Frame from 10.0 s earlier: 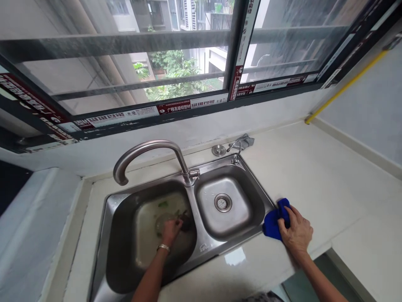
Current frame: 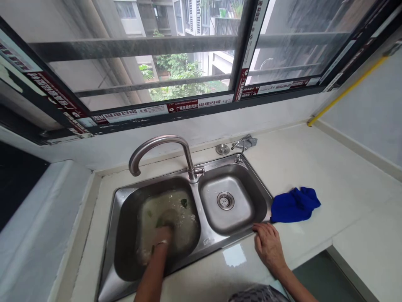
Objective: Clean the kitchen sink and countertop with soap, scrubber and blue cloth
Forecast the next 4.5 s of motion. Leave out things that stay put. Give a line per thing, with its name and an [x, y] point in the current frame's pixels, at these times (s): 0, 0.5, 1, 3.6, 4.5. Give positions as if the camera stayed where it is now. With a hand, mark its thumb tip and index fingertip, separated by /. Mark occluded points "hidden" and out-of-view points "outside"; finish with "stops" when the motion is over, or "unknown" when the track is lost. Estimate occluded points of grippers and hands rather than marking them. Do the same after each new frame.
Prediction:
dark steel wool scrubber: hidden hidden [175, 230] [165, 219] [183, 214]

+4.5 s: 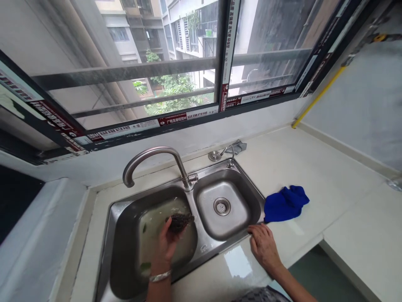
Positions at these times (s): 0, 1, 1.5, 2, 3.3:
dark steel wool scrubber: [179, 222] [157, 232] [158, 234] [158, 236] [174, 226]
left hand: [171, 219]/[174, 217] [161, 228]/[158, 229] unknown

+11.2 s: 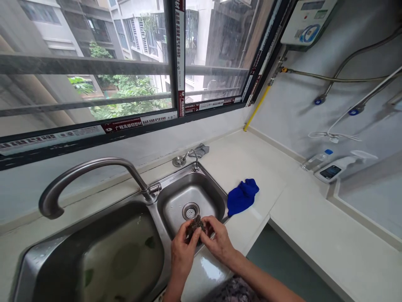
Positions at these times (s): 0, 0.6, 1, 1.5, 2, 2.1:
dark steel wool scrubber: [196, 228] [196, 229] [195, 233] [192, 234] [188, 243] [187, 244]
right hand: [200, 230]/[199, 226] [199, 219]/[194, 222] [200, 220]/[194, 227] [195, 229]/[188, 219] [194, 233]/[190, 241] [194, 236]/[191, 239]

